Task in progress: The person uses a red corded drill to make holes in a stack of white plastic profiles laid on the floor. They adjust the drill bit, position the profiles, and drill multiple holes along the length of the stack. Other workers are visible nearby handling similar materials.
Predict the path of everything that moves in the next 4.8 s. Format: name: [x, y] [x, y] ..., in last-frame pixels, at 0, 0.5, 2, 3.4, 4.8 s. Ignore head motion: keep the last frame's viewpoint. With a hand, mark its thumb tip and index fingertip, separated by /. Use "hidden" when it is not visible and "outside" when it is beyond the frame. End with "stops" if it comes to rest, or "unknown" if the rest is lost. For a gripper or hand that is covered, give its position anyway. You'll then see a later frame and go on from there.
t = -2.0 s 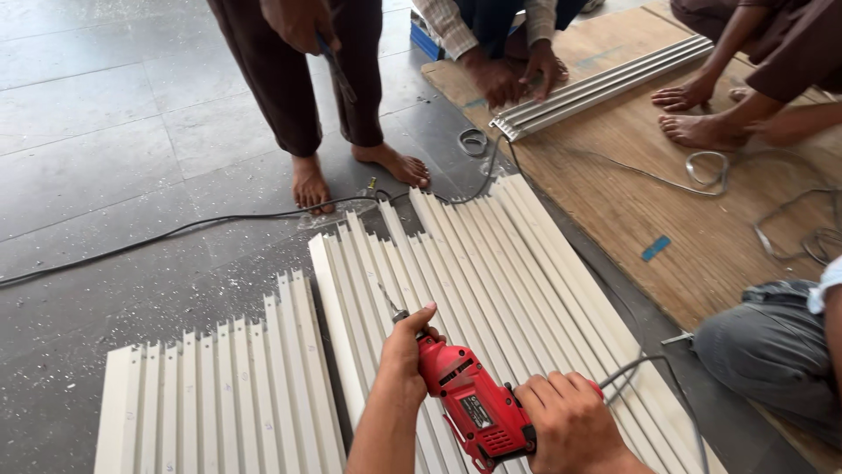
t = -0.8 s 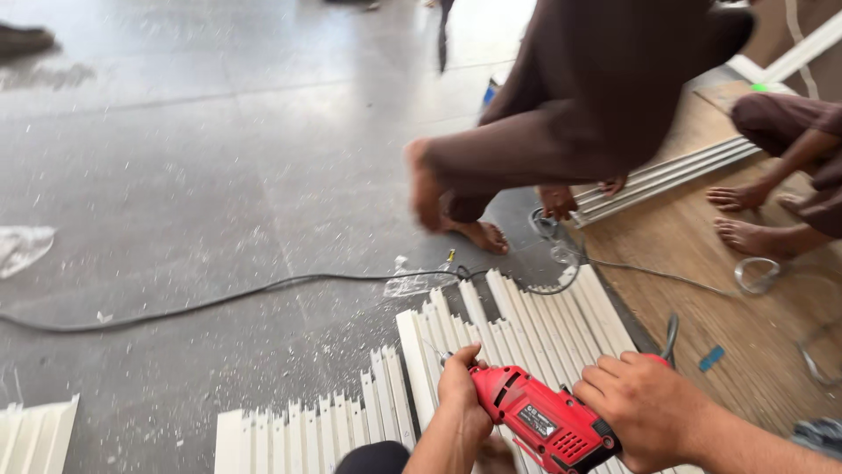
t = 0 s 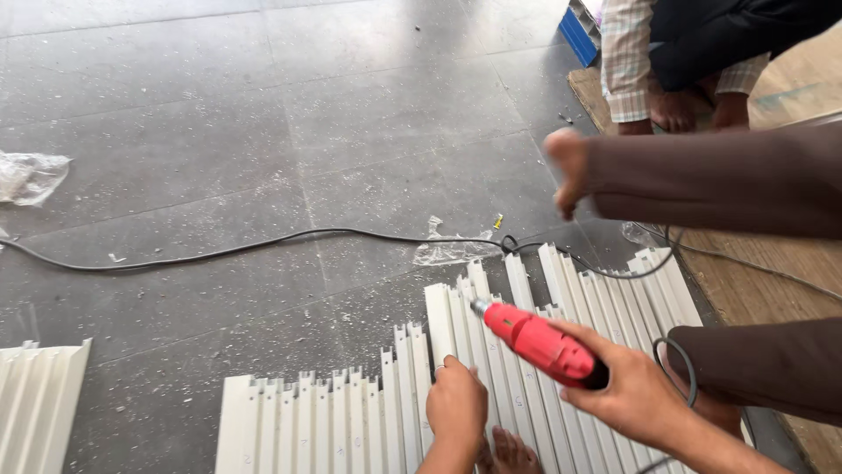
red corded drill: [542, 345] [550, 316] [465, 272] [472, 292] [474, 284]
left hand: [464, 366]/[453, 372] [441, 380]/[442, 382] [393, 266]/[398, 267] [407, 336]/[391, 308] [464, 252]/[463, 263]
right hand: [557, 391]/[551, 314] [567, 362]/[559, 293] [478, 297]/[461, 258] [495, 303]/[450, 277] [479, 312]/[498, 279]

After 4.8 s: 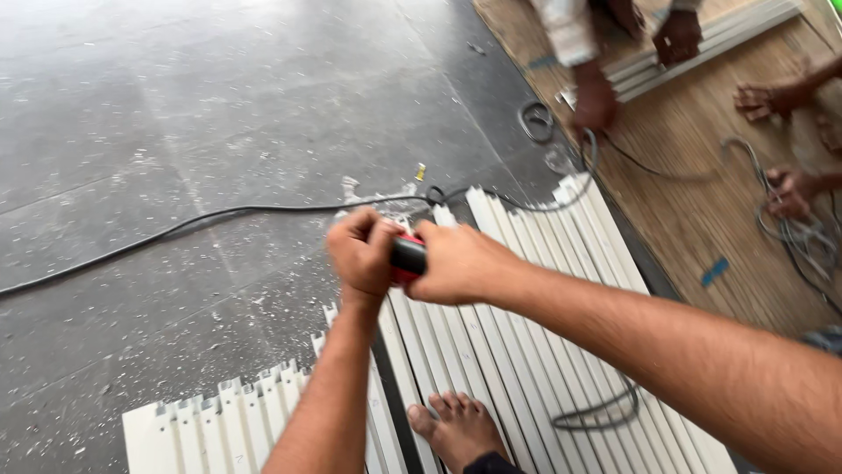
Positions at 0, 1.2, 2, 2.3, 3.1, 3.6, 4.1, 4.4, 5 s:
red corded drill: [405, 257] [473, 258] [445, 251] [423, 257] [412, 257] [408, 254] [405, 251] [407, 260] [430, 222]
left hand: [389, 222]/[390, 235] [433, 202]/[424, 219] [321, 274]/[310, 261] [309, 285]/[297, 270] [320, 307]/[308, 272] [323, 304]/[307, 276] [327, 306]/[307, 275] stops
right hand: [414, 288]/[430, 248] [438, 282]/[439, 247] [446, 276]/[430, 236] [433, 288]/[417, 240] [443, 275]/[398, 243] [441, 270]/[392, 242] [438, 265]/[389, 240] [431, 269]/[379, 254] [444, 244]/[412, 207]

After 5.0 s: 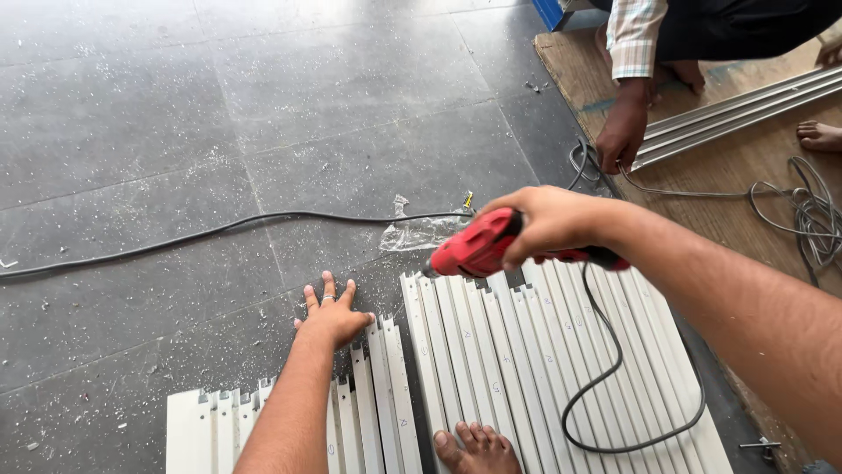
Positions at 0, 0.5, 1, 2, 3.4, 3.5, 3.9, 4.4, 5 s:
red corded drill: [497, 245] [522, 245] [507, 245] [469, 255] [467, 261] [464, 252] [481, 281] [484, 264] [478, 267]
left hand: [373, 318]/[351, 282] [376, 313]/[352, 283] [375, 314]/[352, 283] [375, 320]/[349, 281] [378, 307]/[348, 274] [380, 305]/[348, 275] [433, 259]/[429, 232] [441, 337]/[423, 289] [441, 334]/[426, 287]
right hand: [512, 268]/[478, 228] [534, 264]/[511, 232] [521, 267]/[494, 233] [496, 261]/[446, 260] [480, 229]/[470, 247] [482, 221]/[472, 241] [466, 273]/[467, 267] [478, 282]/[476, 263] [477, 280]/[481, 268]

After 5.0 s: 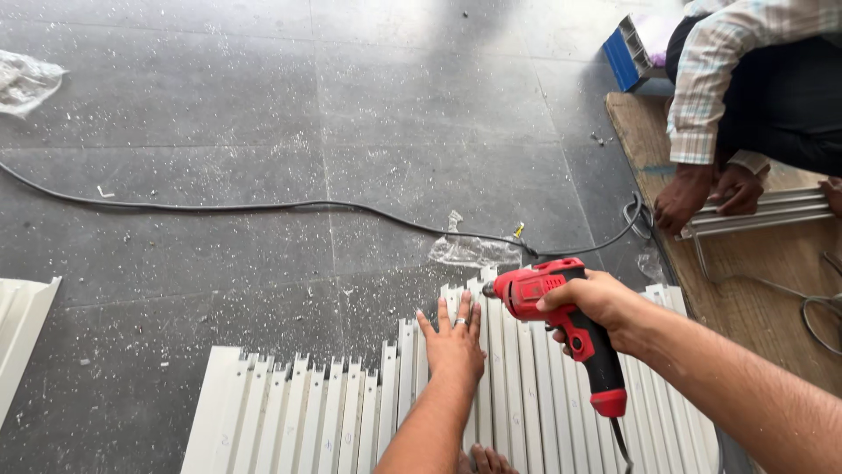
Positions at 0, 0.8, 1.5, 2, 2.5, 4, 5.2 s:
red corded drill: [546, 295] [532, 404] [464, 386] [509, 426] [523, 450] outside [519, 470]
metal chuck key: outside outside outside outside outside [594, 394] [620, 389]
left hand: [486, 354]/[478, 306] [504, 318]/[508, 336] [473, 324]/[465, 332] [532, 387]/[517, 394] [523, 384]/[523, 382] [519, 415]/[522, 404] [514, 390]/[519, 387]
right hand: [544, 307]/[547, 296] [542, 448]/[549, 405] outside outside [774, 472]/[781, 458] [529, 407]/[529, 364] [539, 379]/[541, 379]

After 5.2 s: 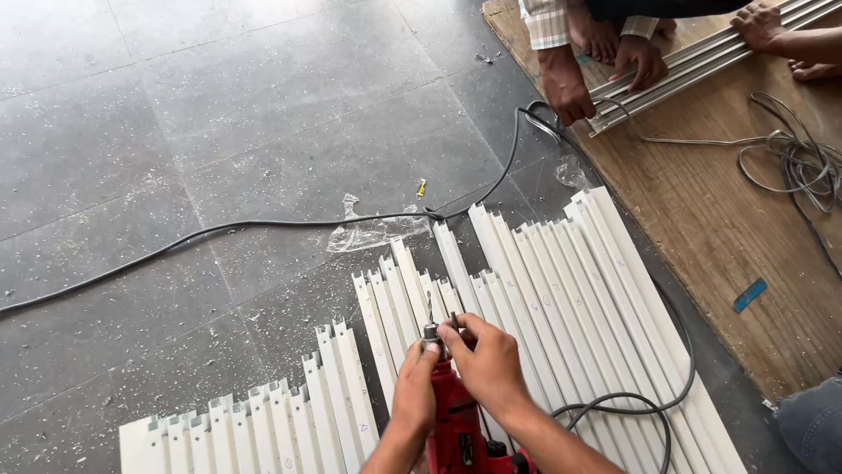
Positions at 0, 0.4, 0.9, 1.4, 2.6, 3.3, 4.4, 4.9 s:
red corded drill: [455, 421] [456, 428] [455, 425] [452, 423] [441, 451] [458, 435] [458, 426] [462, 434]
metal chuck key: [454, 325] [470, 314] [451, 323] [429, 322] [420, 354] [480, 347] [444, 326] [442, 337]
left hand: [432, 347]/[443, 342] [444, 349]/[414, 345] [443, 352]/[441, 343] [426, 335]/[431, 339] [396, 341]/[437, 359] [442, 355]/[407, 349] [426, 334]/[441, 349] [434, 347]/[450, 350]
right hand: [442, 331]/[449, 328] [465, 324]/[458, 312] [450, 336]/[441, 326] [441, 341]/[429, 336] [417, 373]/[411, 347] [472, 355]/[468, 336] [448, 350]/[452, 354] [446, 377]/[430, 334]

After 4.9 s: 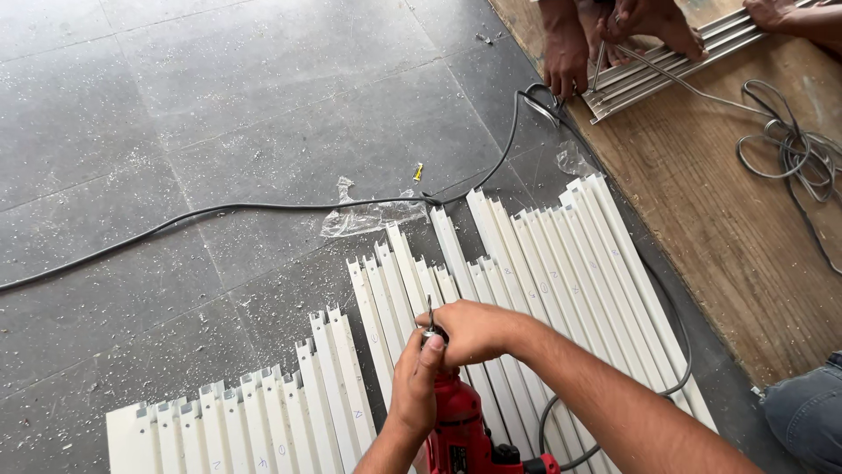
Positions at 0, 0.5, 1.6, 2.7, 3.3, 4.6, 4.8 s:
red corded drill: [458, 424] [447, 430] [459, 417] [457, 441] [455, 416] stops
metal chuck key: [441, 333] [438, 354] [449, 329] [419, 340] [442, 320] [443, 327] [443, 329]
left hand: [430, 337]/[446, 339] [426, 339]/[445, 351] [442, 341]/[443, 338] [391, 338]/[423, 352] [411, 335]/[419, 338] [424, 326]/[452, 349] [421, 327]/[449, 337]
right hand: [441, 368]/[425, 322] [425, 365]/[405, 344] [443, 336]/[431, 321] [418, 344]/[430, 350] [433, 322]/[434, 320] [448, 353]/[405, 295] [429, 351]/[405, 328]

